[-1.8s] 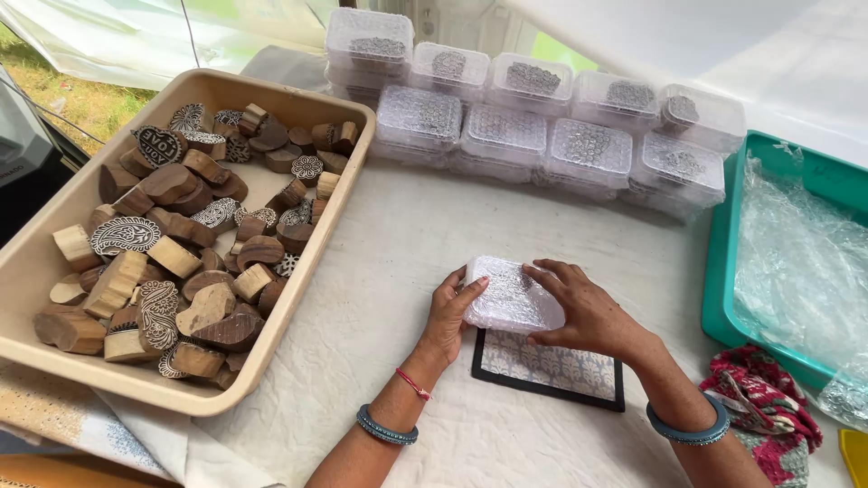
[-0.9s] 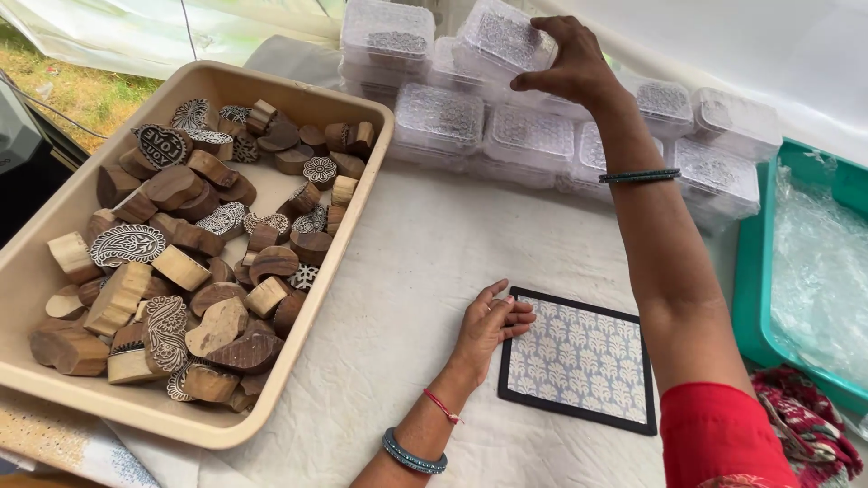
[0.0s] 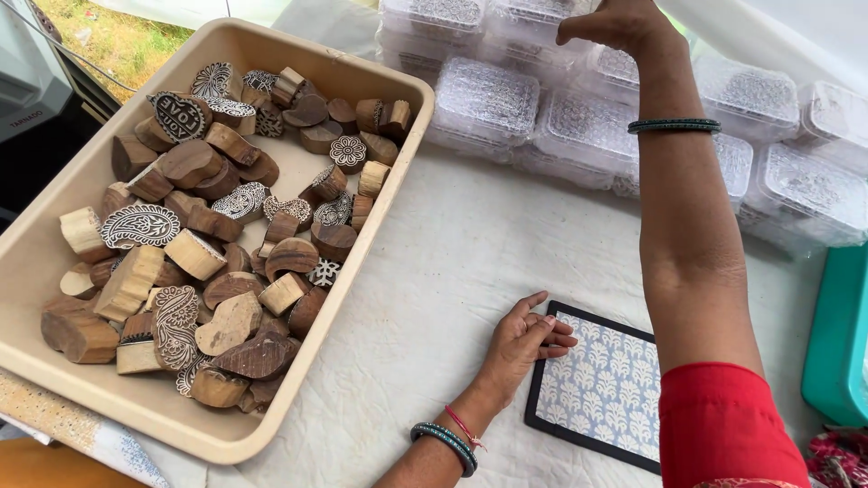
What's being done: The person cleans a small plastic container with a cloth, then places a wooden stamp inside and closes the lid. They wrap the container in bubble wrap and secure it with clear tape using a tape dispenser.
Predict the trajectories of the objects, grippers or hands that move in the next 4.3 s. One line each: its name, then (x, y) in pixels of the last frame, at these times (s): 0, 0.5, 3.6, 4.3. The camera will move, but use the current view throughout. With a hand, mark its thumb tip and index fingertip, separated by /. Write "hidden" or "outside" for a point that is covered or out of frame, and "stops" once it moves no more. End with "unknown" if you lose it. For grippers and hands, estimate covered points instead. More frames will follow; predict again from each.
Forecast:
empty clear hinged plastic container: hidden hidden outside (663, 425)
left hand: (551, 317)/(547, 295) (555, 316)/(548, 293) outside (641, 484)/(645, 384)
right hand: (560, 47)/(579, 9) (552, 52)/outside (623, 370)/(622, 345) (737, 441)/(725, 346)

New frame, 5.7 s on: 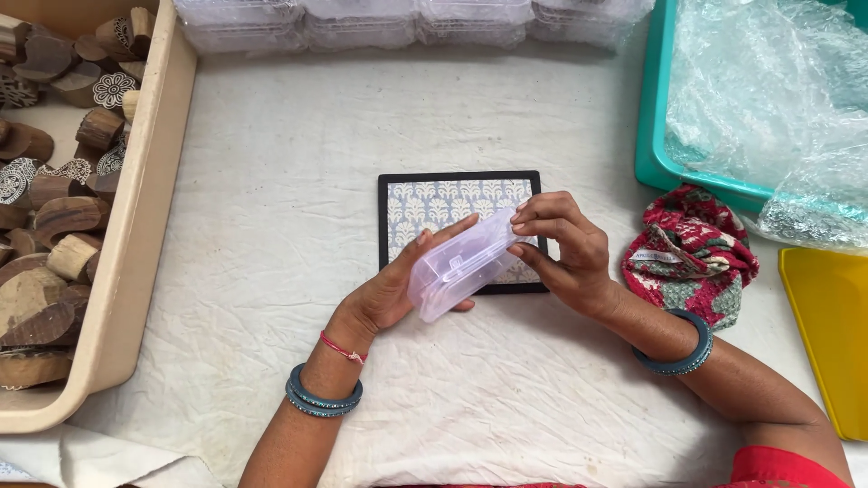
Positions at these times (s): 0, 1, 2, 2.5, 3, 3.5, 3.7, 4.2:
empty clear hinged plastic container: (464, 264) (460, 238) (467, 247) (464, 264) (448, 254) (409, 225) (409, 222) (395, 219)
red patterned cloth: (689, 253) (689, 253) (640, 261) (473, 192) (499, 207) (513, 227) (477, 238) (466, 230)
left hand: (420, 224)/(470, 212) (380, 277)/(401, 166) (406, 225)/(449, 204) (389, 239)/(441, 203) (373, 226)/(428, 187) (335, 225)/(373, 168) (344, 219)/(383, 173) (335, 226)/(368, 178)
right hand: (506, 250)/(516, 232) (527, 205)/(523, 169) (659, 268)/(650, 231) (461, 223)/(457, 187) (475, 243)/(487, 215) (514, 220)/(511, 186) (458, 266)/(453, 229) (442, 245)/(446, 206)

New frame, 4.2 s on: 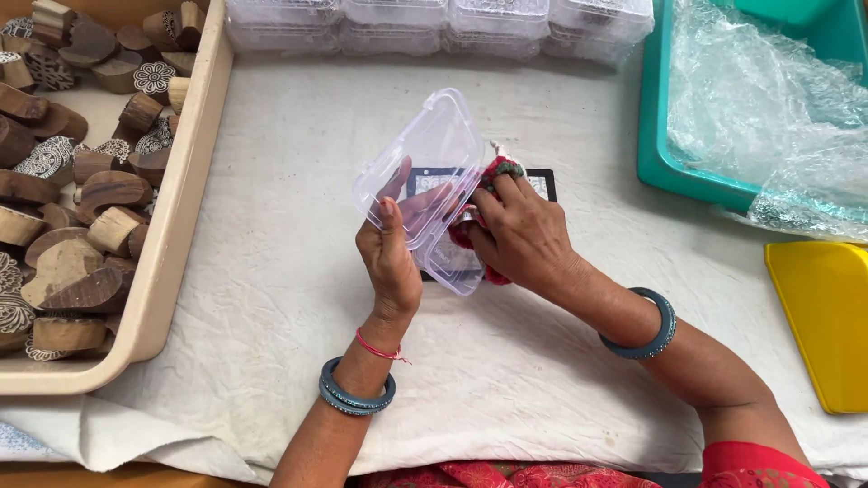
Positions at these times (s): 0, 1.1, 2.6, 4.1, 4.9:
empty clear hinged plastic container: (431, 197) (432, 201) (458, 213) (439, 192) (435, 171)
red patterned cloth: (491, 214) (484, 244) (548, 211) (507, 248) (483, 239)
left hand: (380, 196)/(404, 160) (376, 204)/(431, 196) (368, 182)/(410, 181) (391, 190)/(391, 162) (384, 189)/(403, 160)
right hand: (467, 229)/(473, 192) (476, 255)/(488, 232) (573, 194)/(541, 171) (474, 278)/(483, 248) (507, 211)/(502, 219)

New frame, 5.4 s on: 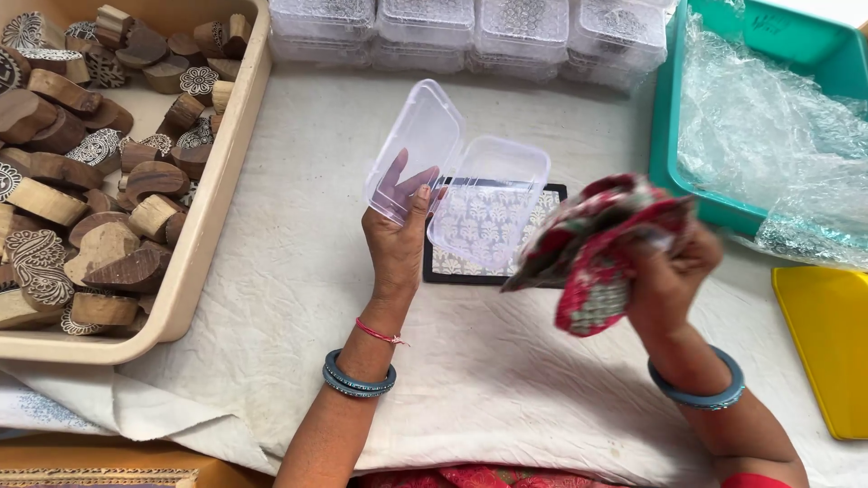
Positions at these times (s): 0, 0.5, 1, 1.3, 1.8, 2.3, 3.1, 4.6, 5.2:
empty clear hinged plastic container: (458, 183) (485, 240) (496, 234) (488, 207) (516, 200) (530, 251) (501, 188) (452, 155) (447, 166)
red patterned cloth: (599, 247) (511, 188) (532, 180) (579, 190) (596, 186) (540, 159) (563, 188) (623, 219) (582, 206)
left hand: (427, 186)/(406, 151) (465, 224)/(471, 193) (460, 190)/(489, 180) (452, 150)/(489, 161) (482, 148)/(488, 145) (521, 213)/(519, 196) (473, 179)/(489, 187) (400, 163)/(425, 168) (409, 185)/(431, 187)
right hand: (638, 237)/(636, 230) (470, 233)/(476, 182) (498, 211)/(499, 174) (534, 221)/(529, 187) (567, 184)/(563, 179) (528, 179)/(516, 175) (527, 197)/(533, 165) (616, 237)/(606, 215) (510, 234)/(549, 192)

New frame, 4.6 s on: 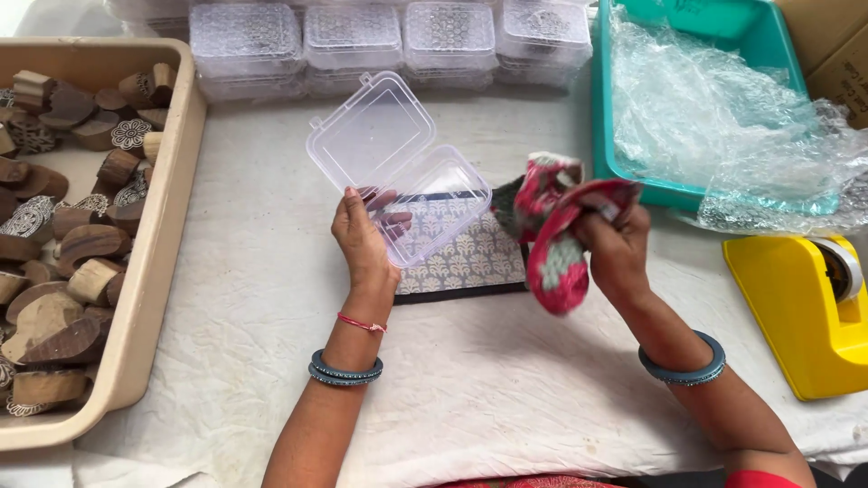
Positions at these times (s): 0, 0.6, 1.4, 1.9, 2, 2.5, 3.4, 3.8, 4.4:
empty clear hinged plastic container: (400, 174) (397, 185) (453, 189) (464, 205) (462, 205) (453, 207) (450, 192) (453, 194) (456, 198)
red patterned cloth: (560, 224) (511, 221) (716, 298) stops
left hand: (346, 189)/(373, 191) (360, 209)/(383, 208) (403, 172)/(419, 186) (445, 217)/(407, 176) (459, 260)/(422, 201) (454, 273)/(412, 205) (427, 262)/(421, 218) (434, 263)/(418, 215) (195, 105)/(165, 76)
right hand: (566, 235)/(552, 217) (462, 247)/(489, 203) (674, 318)/(673, 251) (506, 234)/(510, 206) (504, 232)/(509, 208) (500, 236)/(506, 218) (494, 249)/(494, 239) (495, 257)/(492, 238) (493, 268)/(485, 245)

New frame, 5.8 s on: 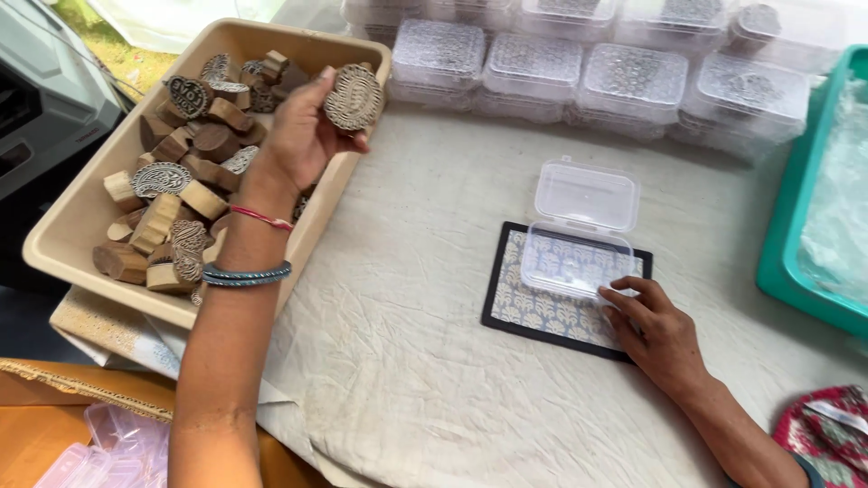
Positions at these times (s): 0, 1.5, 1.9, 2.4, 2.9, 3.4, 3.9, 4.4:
red patterned cloth: (827, 434) (752, 351) (696, 349) (707, 371) (729, 378) (717, 317) (726, 339) (748, 345)
oval carved wooden stamp: (353, 99) (664, 330) (674, 334) (687, 338) (700, 343) (662, 272) (691, 314) (711, 347)
left hand: (325, 69)/(362, 86) (660, 301)/(700, 324) (662, 319)/(696, 333) (673, 301)/(700, 352) (721, 363)/(691, 343) (669, 279)/(668, 255) (671, 291)/(673, 299) (718, 353)/(718, 284)
right hand: (610, 316)/(603, 291) (775, 364)/(789, 331) (688, 358)/(703, 340) (715, 357)/(719, 337) (741, 335)/(730, 330) (717, 298)/(753, 265) (725, 337)/(762, 304) (778, 318)/(784, 303)

